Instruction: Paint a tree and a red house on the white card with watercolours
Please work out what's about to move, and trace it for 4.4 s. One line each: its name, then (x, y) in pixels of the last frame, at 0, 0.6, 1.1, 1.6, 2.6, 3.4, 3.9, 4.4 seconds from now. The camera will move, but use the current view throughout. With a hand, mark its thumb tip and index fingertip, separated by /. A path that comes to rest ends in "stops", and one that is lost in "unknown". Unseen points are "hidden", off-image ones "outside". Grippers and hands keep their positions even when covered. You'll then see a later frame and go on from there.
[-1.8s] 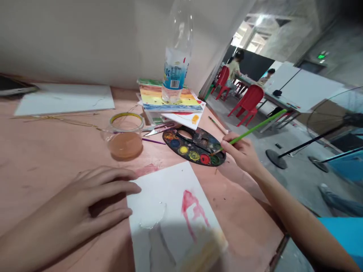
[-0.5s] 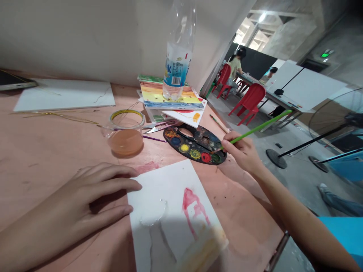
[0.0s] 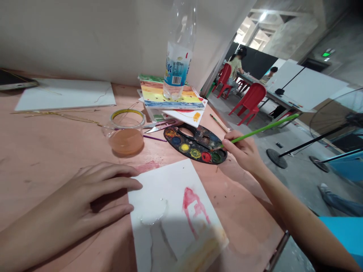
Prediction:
green-handled paintbrush: (255, 132) (251, 131) (251, 132) (251, 131) (273, 131) (206, 205) (197, 207) (202, 196)
left hand: (124, 202)/(134, 188) (124, 203)/(133, 189) (126, 202)/(135, 188) (125, 203)/(134, 189) (135, 204)/(141, 185) (137, 206)/(143, 188) (140, 202)/(143, 188) (142, 200)/(144, 188)
right hand: (220, 142)/(221, 144) (219, 142)/(221, 145) (220, 142)/(221, 144) (220, 142)/(220, 144) (229, 136)/(231, 145) (168, 207)/(177, 222) (169, 210)/(169, 220) (174, 204)/(183, 213)

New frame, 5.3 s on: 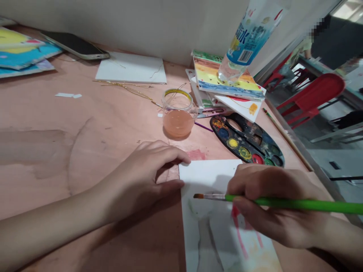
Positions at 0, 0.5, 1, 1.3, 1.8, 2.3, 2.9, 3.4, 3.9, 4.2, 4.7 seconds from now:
green-handled paintbrush: (286, 203) (275, 201) (294, 216) (291, 204) (280, 234) (281, 242) (294, 205) (306, 219) outside outside (343, 138)
left hand: (187, 179)/(187, 166) (183, 174)/(188, 164) (184, 171)/(188, 164) (184, 170)/(189, 164) (181, 169)/(190, 164) (180, 170)/(189, 165) (183, 169)/(188, 165) (182, 170)/(186, 165) (185, 175)/(185, 160) stops
right hand: (233, 194)/(253, 211) (217, 188)/(225, 200) (243, 192)/(256, 213) (240, 198)/(266, 222) (221, 213)/(235, 231) (228, 217)/(240, 238) (244, 194)/(261, 211) (255, 201)/(290, 231) (314, 136)/(327, 142) (287, 143)/(304, 151) (279, 142)/(289, 149)

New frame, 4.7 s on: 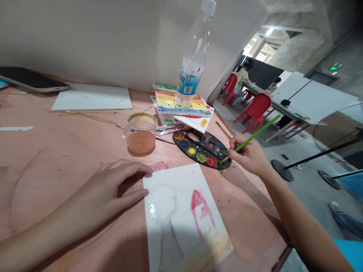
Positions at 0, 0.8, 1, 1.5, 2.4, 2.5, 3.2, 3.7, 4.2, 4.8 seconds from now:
green-handled paintbrush: (251, 139) (227, 185) (227, 189) (227, 197) (224, 206) (224, 206) (227, 214) (229, 216) (239, 196) (243, 191)
left hand: (152, 187)/(150, 174) (146, 188)/(153, 182) (145, 187)/(153, 182) (145, 187)/(152, 183) (146, 187)/(152, 183) (146, 187)/(152, 183) (147, 187)/(153, 182) (148, 185)/(153, 181) stops
right hand: (221, 147)/(230, 151) (176, 192)/(183, 204) (176, 191)/(181, 201) (174, 197)/(179, 207) (175, 207)/(181, 218) (175, 207)/(181, 218) (179, 215)/(187, 229) (180, 224)/(191, 236) (193, 203)/(202, 217) (196, 194)/(202, 204)

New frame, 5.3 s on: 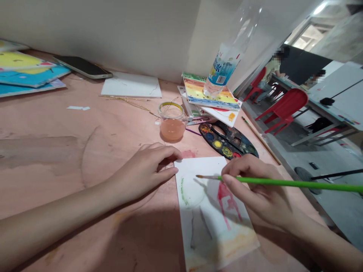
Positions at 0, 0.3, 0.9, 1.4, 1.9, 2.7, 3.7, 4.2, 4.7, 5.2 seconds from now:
green-handled paintbrush: (281, 183) (267, 174) (285, 180) (270, 186) (266, 193) (267, 212) (279, 192) (281, 183) (283, 182) (283, 178)
right hand: (223, 179)/(231, 187) (203, 176)/(212, 183) (222, 178)/(229, 190) (198, 183)/(208, 190) (201, 189)/(211, 200) (204, 203)/(214, 214) (226, 191)/(236, 206) (230, 181)/(237, 194) (226, 180)/(235, 191) (221, 175)/(230, 185)

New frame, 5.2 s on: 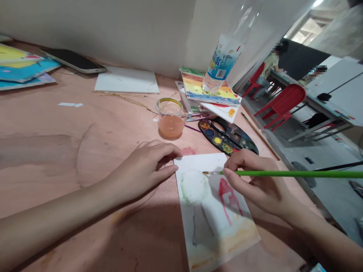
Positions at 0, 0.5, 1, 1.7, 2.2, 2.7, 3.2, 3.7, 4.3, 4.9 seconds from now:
green-handled paintbrush: (285, 174) (284, 175) (277, 183) (266, 187) (264, 180) (265, 180) (268, 182) (280, 178) (287, 177) (321, 130)
left hand: (179, 164)/(181, 160) (179, 165)/(182, 159) (180, 164)/(181, 160) (177, 165)/(182, 161) (176, 165)/(182, 161) (176, 165)/(181, 162) (178, 164)/(182, 160) (178, 164)/(180, 160) (178, 164)/(181, 160) (176, 163)/(175, 154)
right hand: (221, 172)/(231, 181) (221, 172)/(229, 181) (215, 176)/(222, 182) (205, 178)/(211, 186) (208, 179)/(213, 187) (210, 185)/(217, 193) (209, 192)/(219, 199) (227, 187)/(237, 197) (232, 175)/(244, 192) (268, 127)/(268, 128)

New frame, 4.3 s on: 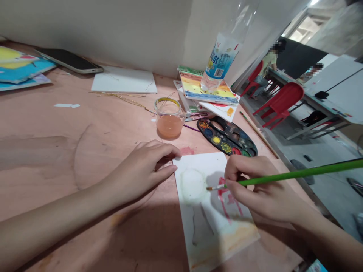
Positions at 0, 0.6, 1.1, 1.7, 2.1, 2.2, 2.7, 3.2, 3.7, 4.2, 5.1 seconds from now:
green-handled paintbrush: (286, 175) (320, 128) (290, 128) (290, 129) (293, 168) (278, 167) (257, 163) (263, 166) (264, 168) (280, 169) (294, 166)
left hand: (178, 164)/(180, 160) (175, 163)/(175, 154) (163, 163)/(162, 155) (172, 162)/(167, 156) (174, 166)/(174, 161) (174, 167)/(174, 161) (173, 167)/(176, 163) (173, 167)/(176, 163) stops
right hand: (232, 175)/(244, 192) (268, 126)/(267, 127) (255, 129)/(261, 137) (256, 127)/(262, 138) (233, 165)/(242, 170) (219, 167)/(229, 176) (207, 163)/(219, 175) (207, 166)/(222, 179) (206, 166)/(221, 180) (215, 160)/(228, 177) (230, 166)/(250, 185)

